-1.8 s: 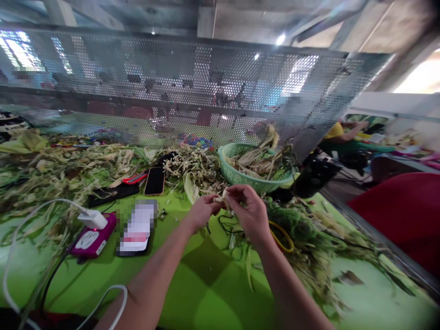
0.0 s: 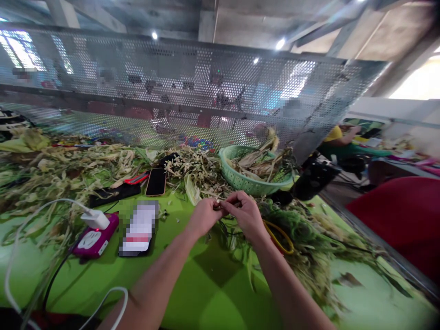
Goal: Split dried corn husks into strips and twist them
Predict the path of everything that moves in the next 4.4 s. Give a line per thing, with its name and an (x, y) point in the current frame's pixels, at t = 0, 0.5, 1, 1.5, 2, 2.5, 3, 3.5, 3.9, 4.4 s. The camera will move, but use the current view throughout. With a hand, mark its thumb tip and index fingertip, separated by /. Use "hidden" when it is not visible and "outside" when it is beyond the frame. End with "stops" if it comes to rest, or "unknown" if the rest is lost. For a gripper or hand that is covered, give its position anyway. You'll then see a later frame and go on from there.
pale dried corn husk strip: (219, 204) (218, 205) (218, 194) (219, 195) (213, 194) (213, 195) (214, 193) (219, 197) (222, 201) (222, 202)
left hand: (231, 211)/(229, 212) (231, 211)/(228, 215) (223, 193)/(224, 194) (222, 195)/(223, 196) (220, 193)/(220, 193) (219, 193)/(219, 198) (220, 193)/(218, 199) unknown
right hand: (223, 201)/(227, 204) (223, 198)/(225, 202) (224, 198)/(223, 203) (230, 197)/(231, 201) (214, 205)/(216, 208) (215, 210)/(214, 213) (219, 203)/(220, 204) (226, 196)/(225, 193) (228, 200)/(224, 194) (226, 202)/(227, 197)

